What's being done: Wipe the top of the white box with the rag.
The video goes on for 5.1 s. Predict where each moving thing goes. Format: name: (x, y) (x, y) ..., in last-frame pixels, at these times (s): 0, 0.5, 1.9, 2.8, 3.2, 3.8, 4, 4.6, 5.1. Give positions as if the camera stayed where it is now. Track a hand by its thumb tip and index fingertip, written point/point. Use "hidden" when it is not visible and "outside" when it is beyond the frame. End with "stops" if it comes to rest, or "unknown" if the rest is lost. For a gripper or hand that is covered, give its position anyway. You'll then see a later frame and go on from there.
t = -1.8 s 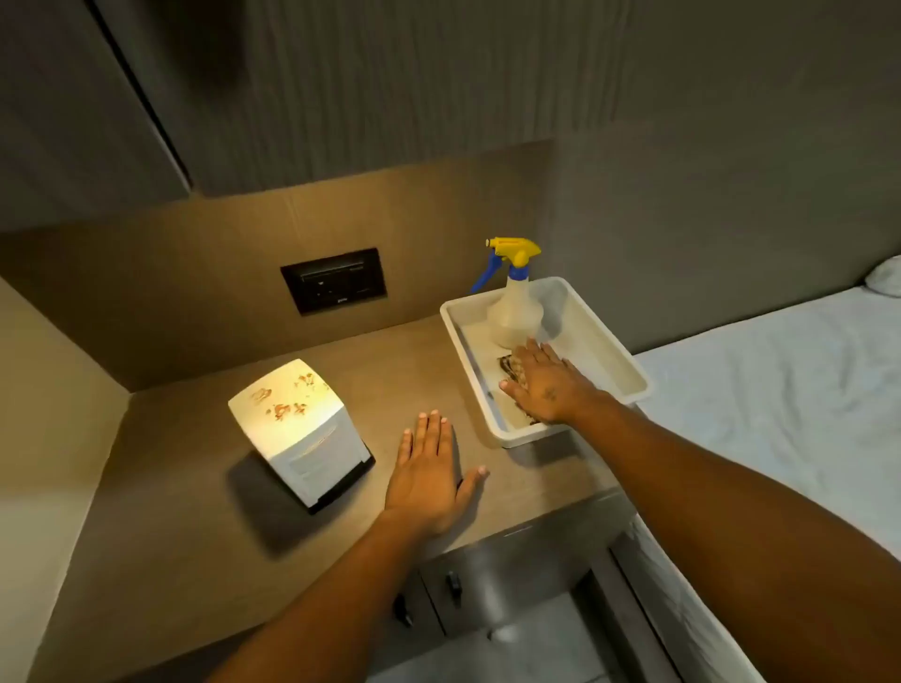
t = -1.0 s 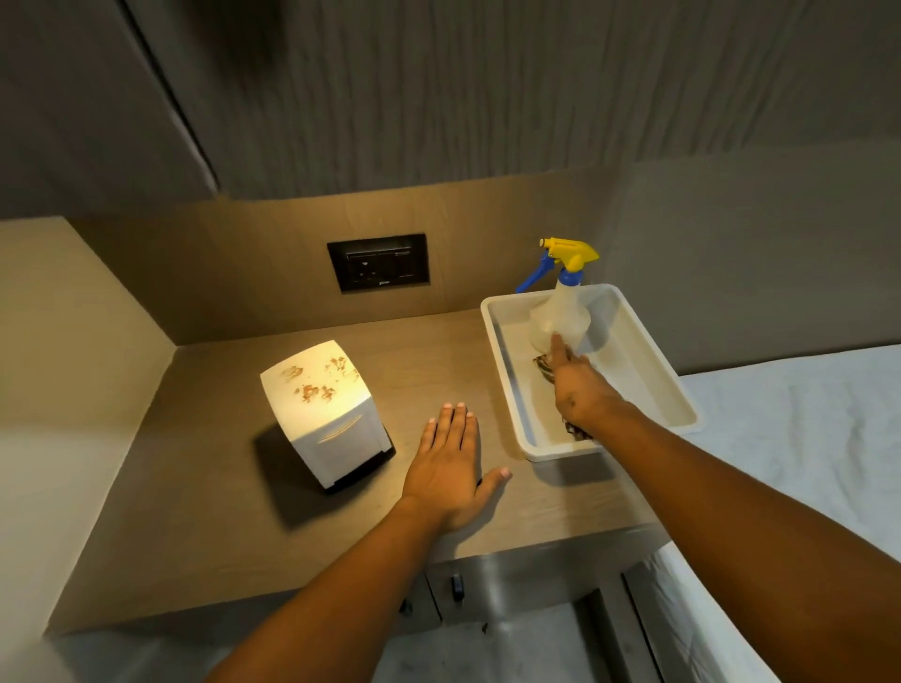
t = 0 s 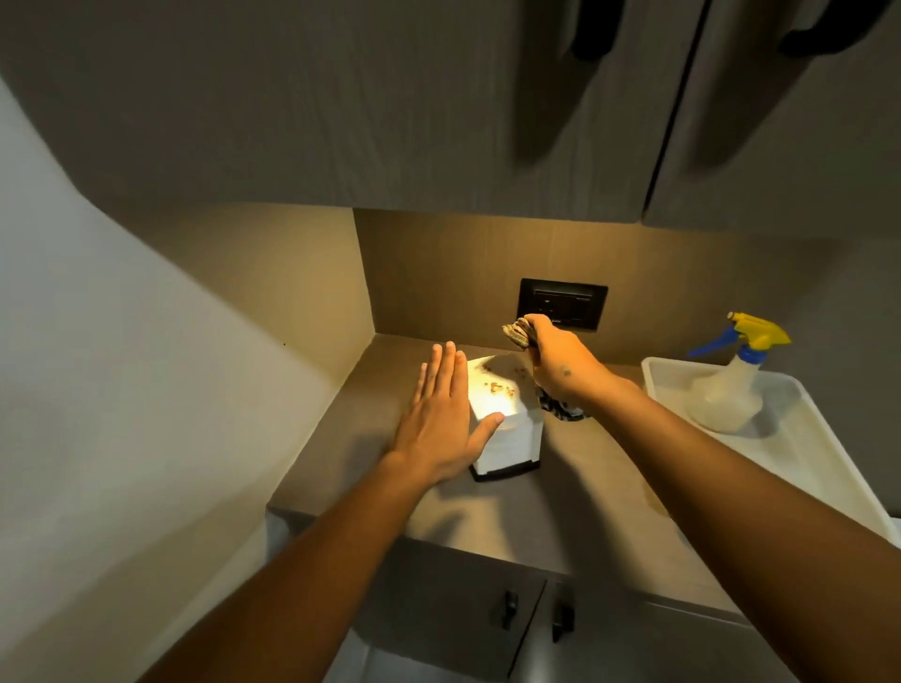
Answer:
striped beige and black rag: (541, 375) (494, 371) (479, 361) (450, 367) (442, 381) (458, 382) (491, 377) (479, 384) (478, 370)
left hand: (502, 408)/(457, 345) (509, 444)/(462, 378) (510, 448)/(466, 381) (510, 448)/(467, 383) (512, 448)/(472, 381) (512, 449)/(468, 382) stops
right hand: (528, 358)/(521, 325) (500, 358)/(504, 339) (507, 367)/(503, 353) (474, 375)/(470, 358) (468, 393)/(460, 373) (478, 392)/(473, 377) (496, 359)/(493, 349) (499, 384)/(496, 367) (504, 376)/(506, 362)

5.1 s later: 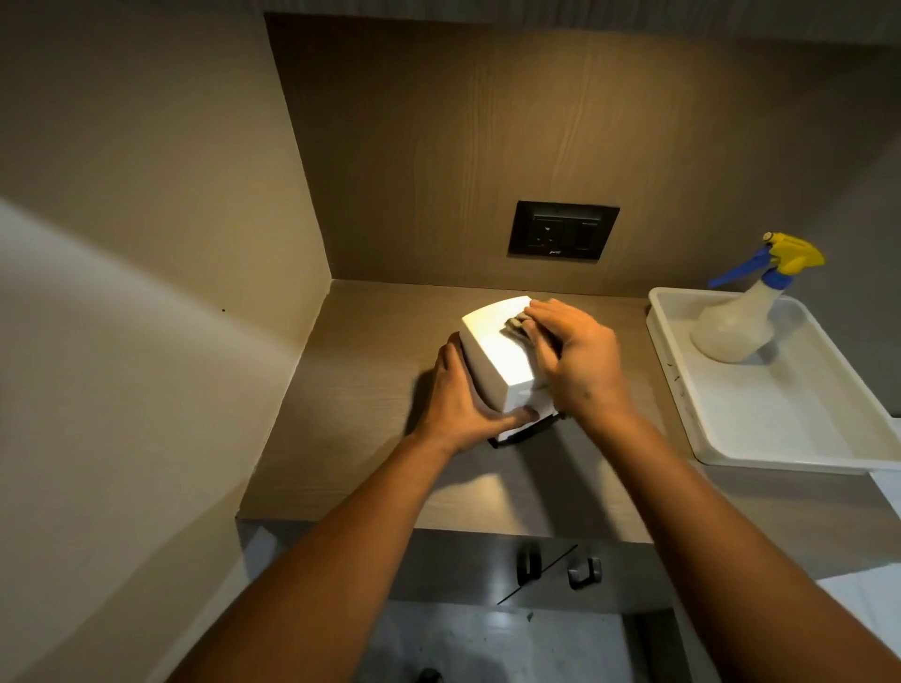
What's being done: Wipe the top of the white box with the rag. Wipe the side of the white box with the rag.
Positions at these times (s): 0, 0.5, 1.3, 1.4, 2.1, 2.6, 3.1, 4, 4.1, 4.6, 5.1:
striped beige and black rag: (521, 331) (542, 333) (598, 367) (620, 377) (563, 379) (562, 374) (560, 380) (556, 398) (562, 401) (563, 370) (591, 434)
left hand: (533, 417)/(466, 338) (540, 411)/(472, 338) (546, 431)/(484, 331) (545, 437)/(484, 326) (543, 319)/(511, 286) (539, 319)/(510, 286) (543, 320)/(517, 286) stops
right hand: (528, 329)/(527, 311) (477, 316)/(475, 319) (581, 311)/(573, 293) (624, 329)/(612, 312) (571, 333)/(567, 317) (573, 328)/(567, 313) (574, 337)/(570, 320) (567, 358)/(562, 349) (580, 360)/(575, 347) (568, 327)/(562, 307) (605, 397)/(598, 379)

